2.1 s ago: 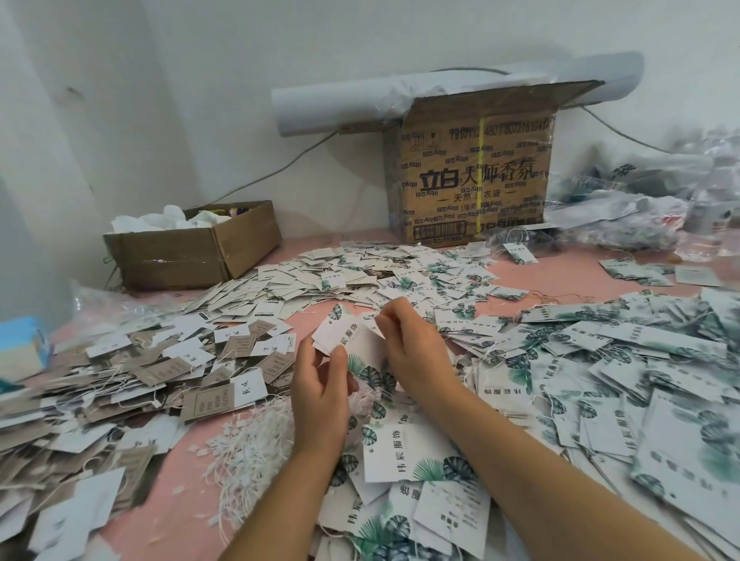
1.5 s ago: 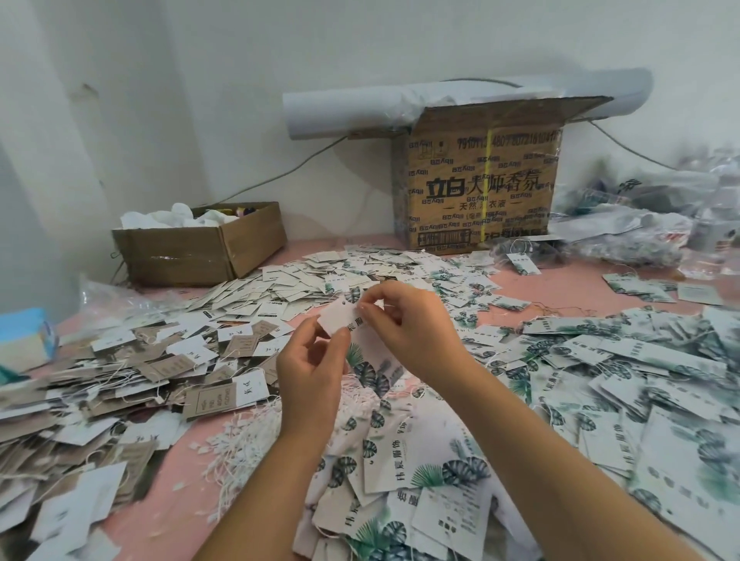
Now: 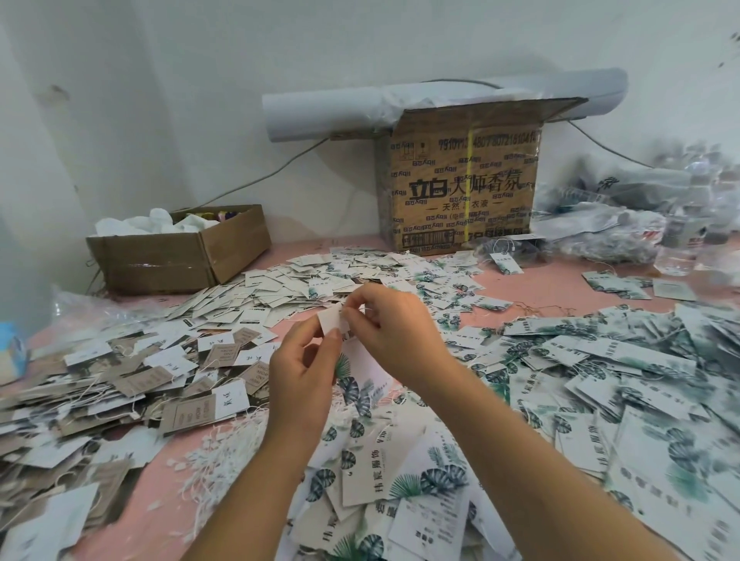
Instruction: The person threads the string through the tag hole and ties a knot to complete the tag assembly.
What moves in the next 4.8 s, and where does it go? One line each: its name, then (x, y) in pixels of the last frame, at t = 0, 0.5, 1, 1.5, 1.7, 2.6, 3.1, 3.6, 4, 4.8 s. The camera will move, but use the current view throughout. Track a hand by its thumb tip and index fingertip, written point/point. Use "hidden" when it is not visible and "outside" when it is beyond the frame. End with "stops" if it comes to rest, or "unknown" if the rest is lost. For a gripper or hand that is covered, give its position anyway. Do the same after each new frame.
white leaf-print hang tag: (354, 359) (351, 355) (357, 354) (358, 356) (359, 355) (335, 374) (348, 381) (367, 384) (369, 393) (368, 396)
thin white string: hidden hidden hidden hidden hidden (328, 326) (320, 337) (340, 329) (346, 331) (351, 331)
left hand: (336, 326)/(353, 320) (335, 319)/(348, 311) (343, 326)/(353, 325) (342, 324)/(349, 335) (342, 318)/(355, 327) (297, 314)/(307, 320) (296, 314)/(294, 304) (338, 328)/(339, 316) (342, 334)/(349, 330) (342, 326)/(347, 325)
right hand: (344, 306)/(342, 311) (344, 306)/(344, 312) (350, 301)/(349, 307) (345, 304)/(346, 308) (344, 303)/(347, 305) (348, 325)/(358, 338) (398, 320)/(390, 329) (332, 329)/(334, 328) (338, 321)/(336, 323) (346, 310)/(345, 318)

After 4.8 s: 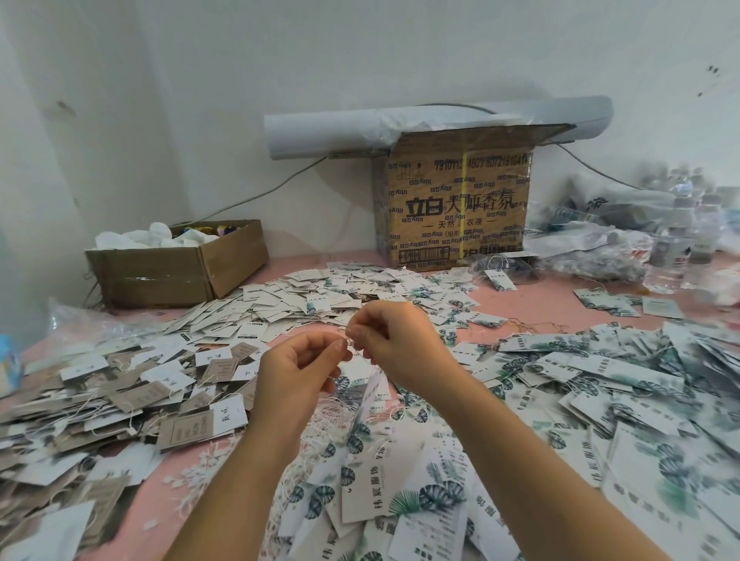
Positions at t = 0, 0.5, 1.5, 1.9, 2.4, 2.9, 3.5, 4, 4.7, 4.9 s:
white leaf-print hang tag: (368, 412) (372, 408) (361, 396) (365, 396) (370, 396) (373, 393) (356, 367) (388, 350) (430, 453) (430, 453)
thin white string: (351, 347) (350, 343) (346, 330) (348, 330) (348, 334) (355, 345) (365, 334) hidden hidden hidden
left hand: (342, 342)/(348, 341) (342, 346)/(349, 344) (340, 339)/(347, 337) (344, 338)/(350, 336) (351, 344)/(355, 338) (369, 357)/(329, 323) (352, 350)/(321, 316) (340, 361)/(338, 360) (337, 414)/(343, 419) (335, 390)/(337, 399)
right hand: (346, 326)/(345, 334) (346, 332)/(341, 339) (343, 335)/(341, 327) (345, 331)/(346, 326) (346, 337)/(341, 332) (354, 334)/(352, 343) (368, 327)/(361, 342) (382, 327)/(388, 340) (395, 403)/(405, 407) (375, 393)/(377, 396)

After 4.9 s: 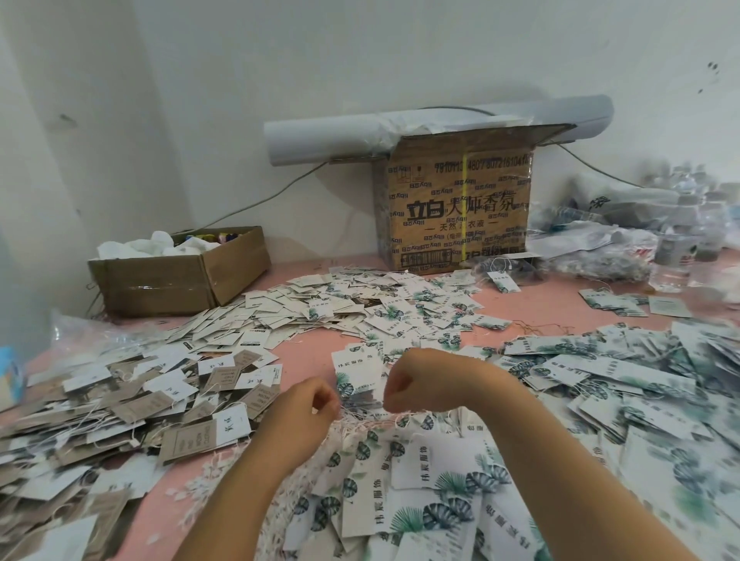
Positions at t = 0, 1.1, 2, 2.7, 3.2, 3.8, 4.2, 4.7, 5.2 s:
white leaf-print hang tag: (357, 371) (357, 371) (353, 368) (346, 385) (330, 390) (332, 391) (331, 392) (330, 389) (337, 365)
left hand: (339, 397)/(341, 407) (351, 383)/(358, 392) (336, 400)/(337, 389) (330, 380)/(339, 375) (330, 400)/(323, 383) (331, 401)/(323, 383) (330, 400)/(322, 381) (331, 406)/(327, 378) (333, 369)/(326, 375)
right hand: (380, 400)/(382, 403) (412, 323)/(396, 306) (358, 387)/(364, 384) (353, 402)/(327, 400) (401, 395)/(424, 389) (414, 394)/(424, 382) (409, 384)/(420, 375) (405, 356)/(435, 362) (332, 377)/(371, 372)

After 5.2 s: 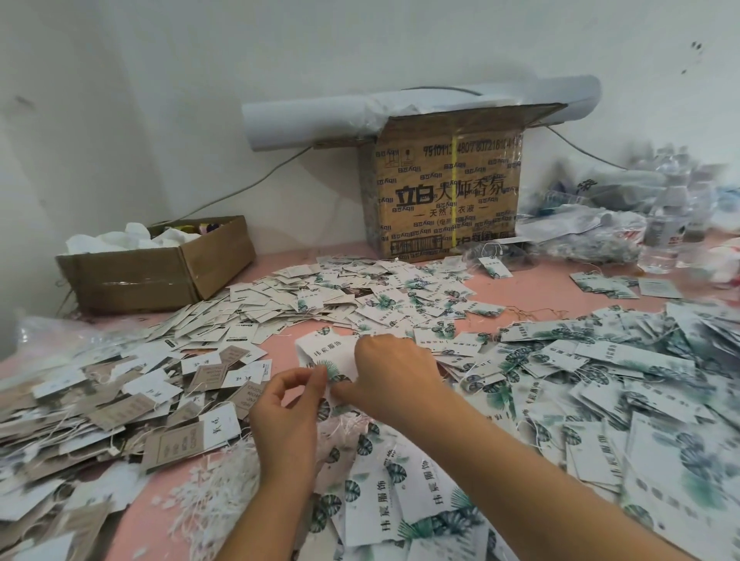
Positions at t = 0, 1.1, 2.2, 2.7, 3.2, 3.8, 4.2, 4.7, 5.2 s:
white leaf-print hang tag: (331, 361) (355, 384) (338, 389) (342, 371) (358, 364) (355, 363) (345, 358) stops
left hand: (327, 364)/(319, 371) (374, 348)/(386, 364) (324, 341)/(353, 367) (356, 362)/(340, 348) (372, 364)/(349, 319) (364, 361)/(355, 329) (354, 356)/(341, 315) stops
right hand: (326, 373)/(367, 366) (350, 328)/(317, 300) (331, 373)/(329, 357) (344, 322)/(348, 335) (349, 320)/(346, 324) (340, 310)/(339, 317) (344, 308)/(344, 314) (349, 301)/(349, 310) (348, 300)/(349, 308)

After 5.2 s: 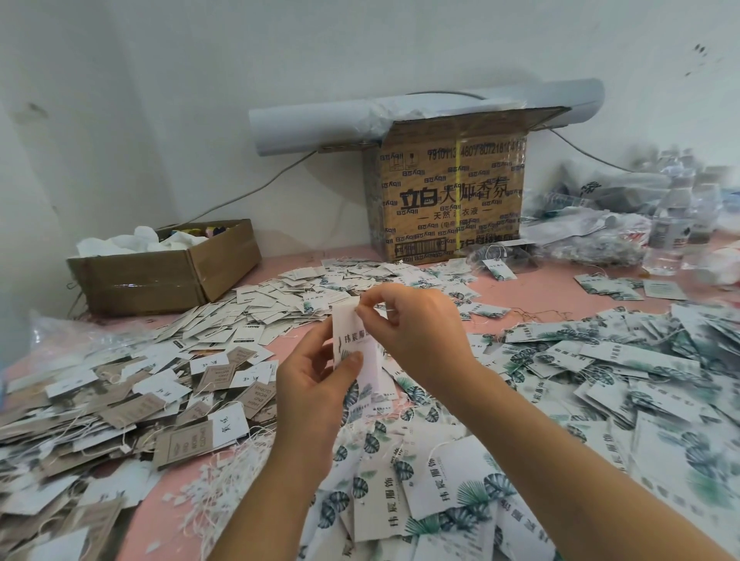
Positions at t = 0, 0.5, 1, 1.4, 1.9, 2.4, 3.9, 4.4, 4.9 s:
white leaf-print hang tag: (356, 353) (362, 359) (368, 370) (350, 398) (347, 405) (350, 404) (343, 402) (344, 404) (349, 401)
thin white string: hidden hidden (333, 329) (326, 366) (333, 362) (335, 358) (334, 354) (340, 343) (335, 326)
left hand: (359, 351)/(352, 311) (320, 328)/(351, 314) (338, 337)/(342, 333) (305, 335)/(311, 336) (306, 336)/(305, 336) (309, 334)/(309, 337) (323, 346)/(325, 347) (338, 338)/(339, 330) (323, 323)/(341, 338)
right hand: (355, 300)/(356, 308) (349, 306)/(350, 311) (335, 324)/(336, 332) (373, 326)/(375, 335) (366, 334)/(366, 365) (339, 355)/(338, 330) (338, 387)/(336, 382) (352, 343)/(335, 342) (337, 336)/(338, 323)

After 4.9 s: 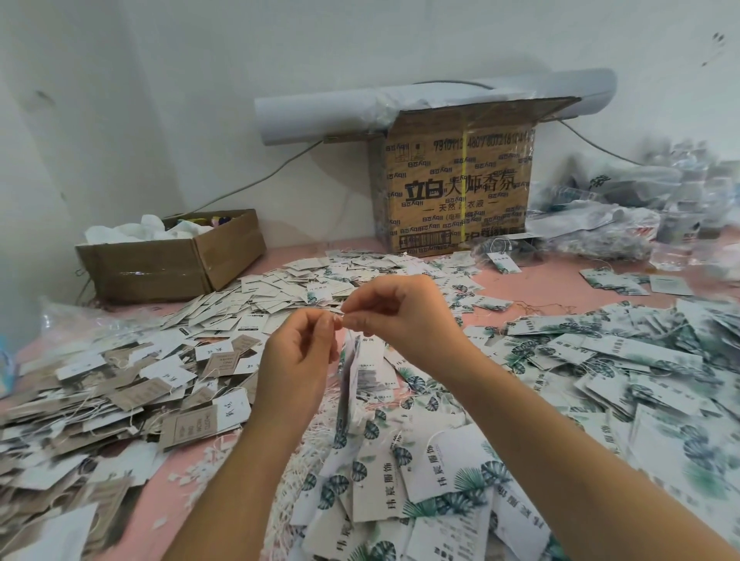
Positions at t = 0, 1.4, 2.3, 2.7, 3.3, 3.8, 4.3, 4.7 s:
white leaf-print hang tag: (349, 387) (369, 397) (362, 394) (365, 395) (363, 397) (362, 404) (373, 371) (353, 338)
thin white string: (336, 313) (357, 328) (352, 325) (350, 325) (349, 327) (345, 333) (370, 301) (373, 296)
left hand: (325, 311)/(343, 326) (347, 323)/(357, 331) (342, 312)/(348, 323) (344, 317)/(351, 327) (348, 318)/(352, 327) (341, 316)/(344, 324) (411, 384)/(377, 329) (362, 341)/(323, 288)
right hand: (339, 324)/(340, 311) (352, 323)/(352, 321) (349, 310)/(348, 316) (346, 315)/(346, 321) (346, 318)/(343, 324) (343, 322)/(340, 319) (373, 279)/(371, 282) (376, 302)/(376, 300)

